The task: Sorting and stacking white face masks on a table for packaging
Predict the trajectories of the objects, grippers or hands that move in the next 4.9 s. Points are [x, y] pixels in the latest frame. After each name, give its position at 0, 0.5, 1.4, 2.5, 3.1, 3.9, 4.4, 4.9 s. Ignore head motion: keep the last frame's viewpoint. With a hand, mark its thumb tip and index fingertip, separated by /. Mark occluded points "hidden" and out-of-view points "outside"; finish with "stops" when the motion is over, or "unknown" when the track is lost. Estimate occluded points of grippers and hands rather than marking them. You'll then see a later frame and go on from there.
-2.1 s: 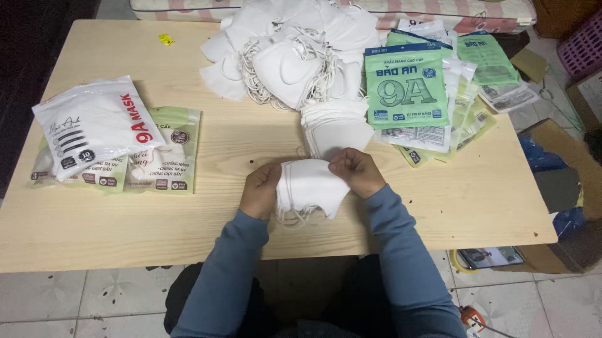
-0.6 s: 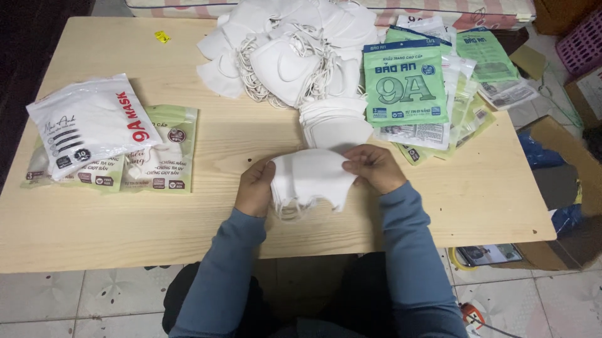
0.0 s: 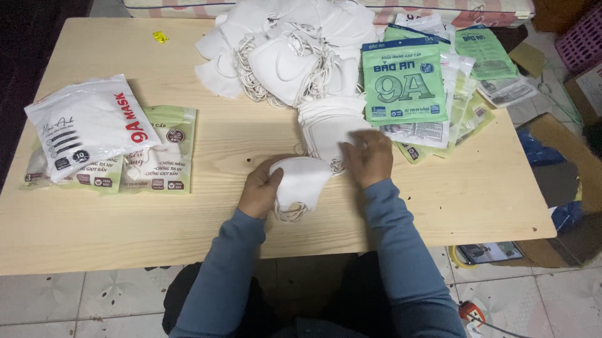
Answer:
white face mask: [334, 137] [334, 137] [310, 171] hidden hidden hidden hidden hidden
white face mask: hidden hidden [339, 133] [330, 152] hidden hidden hidden hidden
white face mask: hidden hidden hidden hidden [332, 136] [336, 142] [330, 161] hidden
left hand: [281, 166]/[285, 154] [278, 173]/[288, 164] [276, 158]/[279, 158] [273, 167]/[280, 168] [283, 169]/[282, 168] [280, 163]/[279, 157] [267, 158]/[277, 153] [266, 157]/[273, 152]
right hand: [342, 142]/[352, 131] [349, 146]/[367, 124] [332, 153]/[333, 148] [355, 143]/[360, 138] [343, 141]/[349, 132] [355, 137]/[363, 133] [347, 144]/[354, 138] [345, 146]/[343, 137]

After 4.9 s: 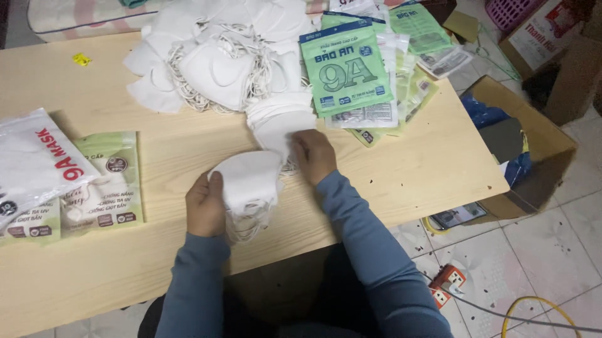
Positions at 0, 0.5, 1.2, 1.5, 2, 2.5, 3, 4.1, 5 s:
stack of white face masks: [247, 186] [239, 183] [245, 188] [248, 187] [261, 190] [258, 196] [263, 199] [252, 195] [247, 193]
white face mask: [282, 134] [284, 138] [250, 177] hidden hidden hidden hidden hidden hidden
white face mask: hidden hidden hidden hidden hidden hidden [282, 137] [260, 180] hidden
left hand: [213, 171]/[221, 164] [201, 169]/[207, 161] [217, 171]/[233, 164] [226, 171]/[228, 165] [236, 178]/[243, 168] [235, 184]/[247, 174] [242, 180]/[245, 177] [221, 170]/[235, 167] [218, 170]/[227, 167]
right hand: [296, 144]/[292, 134] [299, 141]/[297, 136] [260, 182]/[255, 177] [262, 180]/[258, 176] [295, 147]/[296, 135] [296, 152]/[297, 143] [291, 145]/[292, 132] [274, 186]/[275, 180] [289, 147]/[290, 136]

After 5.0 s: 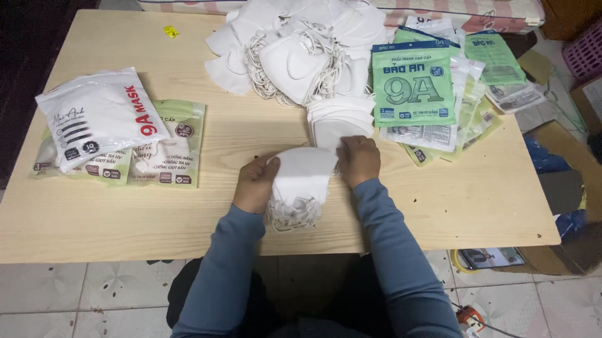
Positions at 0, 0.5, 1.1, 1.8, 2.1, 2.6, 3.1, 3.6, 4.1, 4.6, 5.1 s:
stack of white face masks: [299, 183] [299, 189] [297, 190] [303, 189] [302, 189] [300, 189] [302, 186] [307, 185] [307, 195] [307, 188] [313, 190]
white face mask: [337, 134] [348, 133] [304, 176] hidden hidden hidden hidden hidden hidden hidden hidden
white face mask: hidden hidden hidden [338, 135] [336, 136] [325, 168] [308, 175] hidden hidden hidden hidden
white face mask: hidden hidden hidden hidden hidden hidden hidden [341, 130] [338, 135] [314, 177] hidden
left hand: [279, 156]/[285, 155] [282, 160]/[285, 157] [281, 151]/[290, 153] [291, 164]/[293, 157] [290, 163]/[291, 157] [284, 157]/[284, 152] [295, 149]/[293, 151] [293, 166]/[294, 154] [293, 176]/[304, 169] [294, 157]/[304, 167] [304, 170]/[308, 173]
right hand: [341, 149]/[344, 139] [360, 140]/[363, 135] [317, 182]/[317, 174] [348, 147]/[352, 136] [348, 144]/[349, 139] [338, 169]/[339, 165] [318, 179]/[318, 173] [347, 148]/[342, 145] [348, 149]/[349, 141] [325, 183]/[326, 173] [327, 173]/[328, 154]

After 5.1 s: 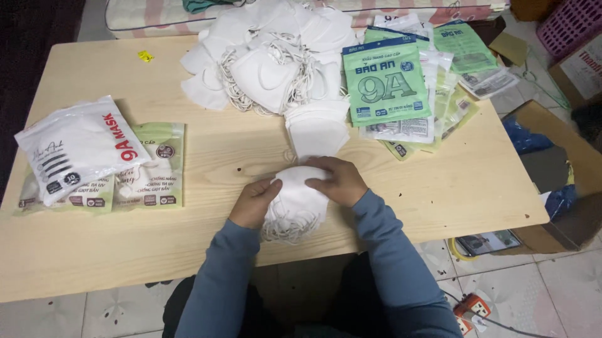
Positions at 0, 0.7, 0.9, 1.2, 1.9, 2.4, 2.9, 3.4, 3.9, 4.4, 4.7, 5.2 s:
stack of white face masks: [296, 199] [300, 201] [299, 202] [287, 205] [284, 213] [320, 161] [320, 157] [320, 157] hidden hidden hidden hidden
small bunch of white face masks: hidden hidden hidden [227, 177] [175, 193] [257, 188] [281, 189] [294, 199] [286, 195] [296, 199] stops
left hand: [284, 181]/[289, 183] [273, 177]/[287, 181] [280, 178]/[292, 181] [197, 160]/[214, 151] [180, 178]/[195, 162] [238, 178]/[234, 159] [265, 177]/[271, 171] [278, 182]/[286, 175] [272, 175]/[279, 168] [276, 180]/[287, 174] [279, 181]/[290, 180] [275, 178]/[289, 175]
right hand: [308, 181]/[307, 162] [314, 177]/[313, 173] [309, 178]/[309, 174] [313, 164]/[312, 162] [270, 217]/[272, 177] [312, 166]/[313, 134] [328, 159]/[336, 134] [329, 159]/[337, 141] [318, 177]/[324, 169] [295, 185]/[301, 180] [296, 178]/[299, 171] [294, 180]/[294, 173]

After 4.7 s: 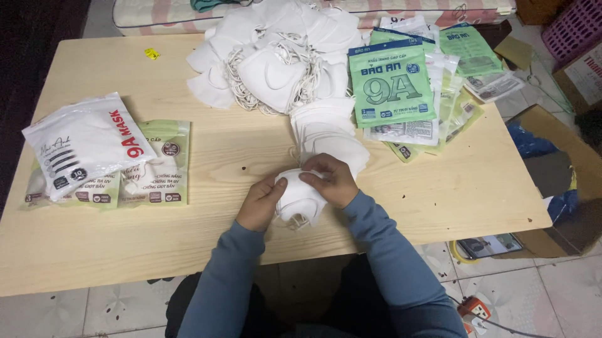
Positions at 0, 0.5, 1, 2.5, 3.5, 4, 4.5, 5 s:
small bunch of white face masks: [299, 196] [299, 199] [301, 201] [294, 192] [267, 177] [294, 192] [296, 192] [293, 185]
left hand: [284, 176]/[294, 176] [280, 173]/[293, 171] [279, 175]/[292, 177] [269, 173]/[278, 167] [244, 166]/[250, 156] [271, 173]/[280, 167] [276, 176]/[281, 168] [273, 169]/[276, 169]
right hand: [300, 174]/[304, 167] [298, 176]/[298, 169] [296, 175]/[296, 169] [302, 176]/[304, 170] [348, 143]/[353, 140] [307, 172]/[309, 168] [305, 170]/[309, 163] [338, 159]/[348, 141]

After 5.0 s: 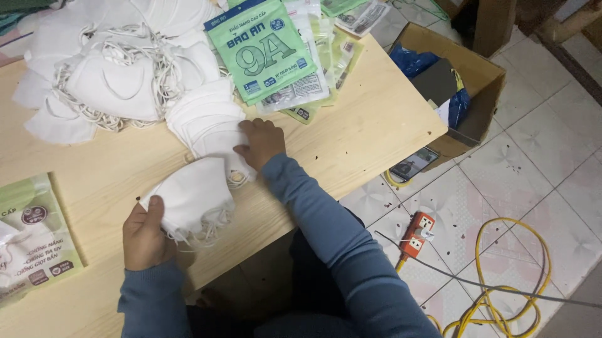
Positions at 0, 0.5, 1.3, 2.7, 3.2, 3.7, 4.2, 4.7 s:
small bunch of white face masks: [191, 200] [174, 199] [186, 206] [163, 208] [174, 204] [173, 205] [177, 209] [196, 207]
few white face masks: [226, 147] [211, 177] hidden hidden hidden hidden hidden hidden
few white face masks: hidden hidden [227, 143] [207, 182] hidden hidden hidden hidden
few white face masks: hidden hidden hidden hidden [221, 149] [220, 153] [212, 190] hidden
left hand: [156, 194]/[162, 191] [137, 200]/[143, 191] [157, 199]/[124, 177] [131, 196]/[150, 196] [148, 202]/[154, 196] [144, 200]/[153, 195] [151, 201]/[161, 197] [163, 198]/[173, 195]
right hand: [239, 148]/[242, 125] [212, 159]/[212, 154] [185, 199]/[184, 163] [211, 163]/[211, 152] [228, 148]/[227, 119] [227, 135]/[228, 129] [212, 167]/[213, 156] [204, 180]/[205, 172]

